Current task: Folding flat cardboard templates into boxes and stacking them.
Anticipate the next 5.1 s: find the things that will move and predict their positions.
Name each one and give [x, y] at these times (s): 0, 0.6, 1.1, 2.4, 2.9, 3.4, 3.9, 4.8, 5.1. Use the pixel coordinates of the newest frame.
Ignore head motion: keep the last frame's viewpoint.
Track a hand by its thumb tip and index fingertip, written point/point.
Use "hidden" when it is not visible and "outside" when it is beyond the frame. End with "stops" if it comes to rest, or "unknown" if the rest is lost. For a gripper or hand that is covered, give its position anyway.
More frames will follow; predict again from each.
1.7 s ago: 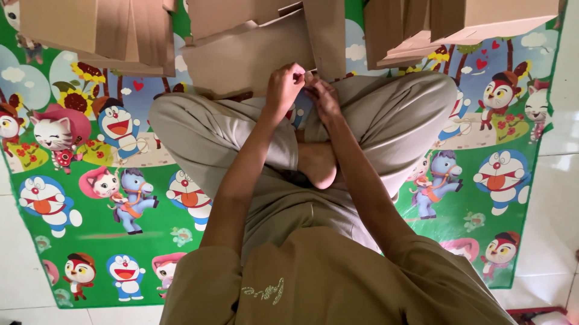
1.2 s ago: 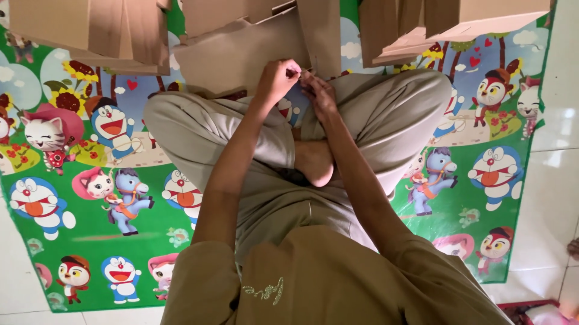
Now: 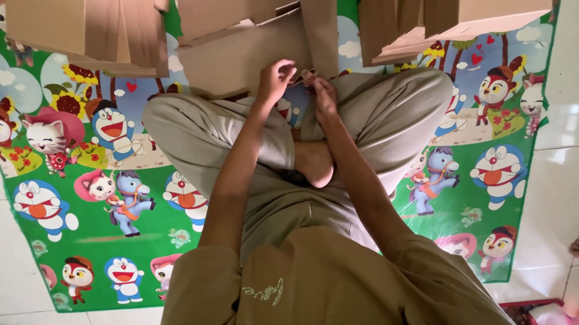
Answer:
brown cardboard box template: [261, 50] [258, 50] [257, 51] [262, 50] [280, 35] [279, 50] [278, 58] [278, 67] [279, 68]
left hand: [295, 69]/[296, 65] [304, 74]/[306, 70] [305, 74]/[308, 73] [304, 74]/[303, 76] [285, 79]/[295, 69] [325, 104]/[328, 91] [328, 86]/[323, 83] [322, 90]/[317, 85] [320, 89]/[314, 81]
right hand: [312, 75]/[308, 79] [315, 76]/[312, 81] [325, 78]/[325, 72] [323, 82]/[323, 81] [303, 87]/[302, 86] [329, 63]/[330, 52] [336, 58]/[338, 58] [326, 84]/[323, 82] [330, 85]/[326, 81]

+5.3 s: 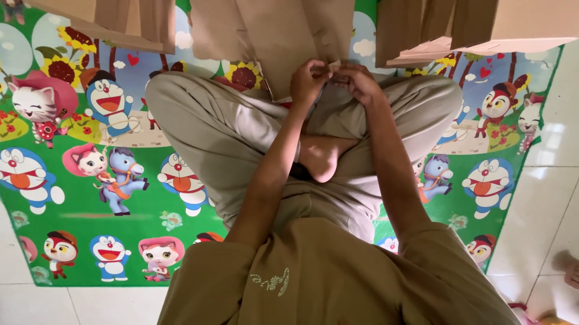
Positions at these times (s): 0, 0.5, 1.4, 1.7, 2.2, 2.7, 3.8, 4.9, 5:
brown cardboard box template: [289, 49] [291, 49] [290, 19] [293, 18] [291, 17] [289, 22] [281, 23] stops
left hand: [331, 76]/[324, 67] [332, 74]/[325, 64] [331, 61]/[328, 65] [327, 17]/[312, 26] [322, 52]/[318, 45] [315, 37]/[315, 38] [313, 35]/[311, 26] [311, 46]/[312, 36] [308, 48]/[313, 33]
right hand: [339, 70]/[333, 69] [333, 72]/[333, 71] [329, 66]/[333, 62] [330, 54]/[335, 52] [334, 39]/[335, 36] [328, 44]/[329, 42] [320, 32]/[320, 29] [315, 27]/[322, 24] [317, 29]/[325, 11]

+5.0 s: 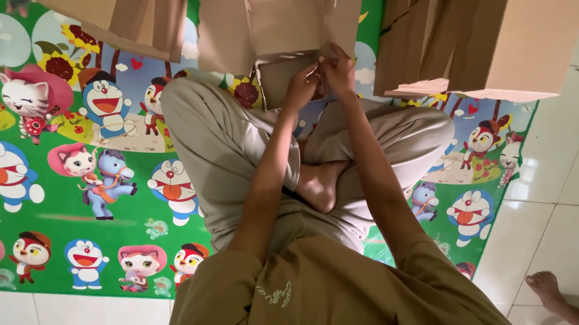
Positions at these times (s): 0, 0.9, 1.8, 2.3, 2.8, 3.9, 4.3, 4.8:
brown cardboard box template: [288, 51] [305, 51] [300, 61] [295, 60] [292, 59] [290, 59] [290, 62] [289, 63]
left hand: [313, 77]/[319, 64] [271, 80]/[281, 74] [302, 95]/[302, 97] [294, 92]/[292, 88] [296, 91]/[295, 88] [325, 75]/[328, 74] [326, 77]/[319, 77] [307, 91]/[308, 91]
right hand: [323, 61]/[331, 45] [352, 79]/[355, 72] [320, 94]/[325, 108] [331, 101]/[329, 105] [309, 96]/[318, 103] [318, 96]/[325, 94] [323, 96]/[319, 99] [319, 98]/[319, 100]

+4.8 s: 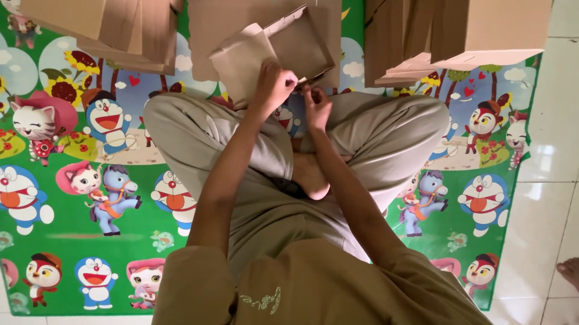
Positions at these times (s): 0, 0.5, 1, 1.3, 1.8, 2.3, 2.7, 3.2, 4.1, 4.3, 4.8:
brown cardboard box template: [273, 56] [275, 52] [274, 52] [272, 54] [274, 56] [277, 54] [274, 56] [280, 60] [297, 42] [302, 34] [305, 41]
left hand: [293, 82]/[294, 81] [303, 77]/[306, 75] [301, 79]/[303, 78] [303, 81]/[304, 78] [306, 78]/[307, 74] [309, 80]/[310, 79] [301, 80]/[303, 79] [293, 72]/[304, 78] [307, 75]/[305, 81] [313, 76]/[310, 82] [307, 71]/[307, 75]
right hand: [306, 88]/[307, 90] [307, 86]/[304, 83] [303, 86]/[301, 88] [303, 86]/[301, 88] [308, 81]/[305, 82] [313, 80]/[310, 78] [313, 79]/[322, 73] [324, 78]/[330, 66] [325, 83]/[324, 85] [324, 85]/[325, 79] [320, 90]/[317, 86]

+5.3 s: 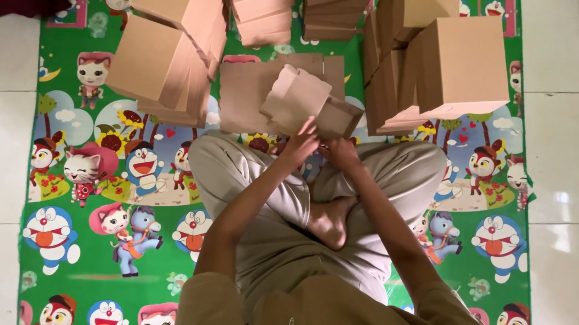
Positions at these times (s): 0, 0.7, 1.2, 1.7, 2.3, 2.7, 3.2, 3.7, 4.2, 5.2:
brown cardboard box template: [312, 108] [314, 130] [316, 129] [302, 138] [305, 138] [309, 135] [309, 125] [306, 131] [315, 138] [298, 125]
left hand: [311, 145]/[314, 142] [299, 104]/[299, 106] [322, 122]/[315, 118] [316, 134]/[313, 127] [320, 139]/[317, 131] [332, 141]/[323, 137] [332, 127]/[329, 121] [266, 126]/[265, 110] [289, 162]/[281, 166] [295, 170]/[292, 157]
right hand: [319, 148]/[322, 144] [328, 103]/[326, 97] [333, 123]/[335, 120] [328, 129]/[329, 129] [331, 137]/[333, 134] [326, 144]/[331, 138] [338, 136]/[351, 113] [318, 96]/[319, 93] [296, 174]/[298, 174] [300, 167]/[313, 147]

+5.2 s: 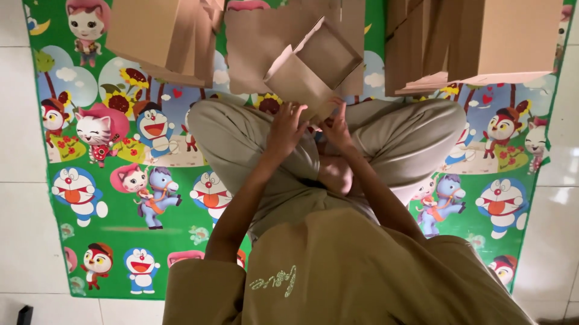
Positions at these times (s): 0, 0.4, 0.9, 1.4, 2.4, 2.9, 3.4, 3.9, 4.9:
brown cardboard box template: [315, 70] [324, 66] [320, 71] [327, 70] [327, 62] [325, 68] [337, 77] [325, 90] [326, 91]
left hand: [309, 121]/[307, 106] [324, 121]/[324, 110] [325, 118]/[323, 113] [322, 124]/[327, 115] [300, 78]/[306, 71] [299, 57]/[293, 54] [305, 72]/[307, 52] [297, 95]/[303, 82] [309, 112]/[304, 107]
right hand: [314, 119]/[329, 96] [333, 115]/[360, 101] [327, 117]/[344, 99] [323, 121]/[330, 109] [347, 108]/[350, 106] [355, 50]/[364, 40] [368, 72]/[372, 66] [357, 88]/[356, 80] [350, 106]/[354, 99]

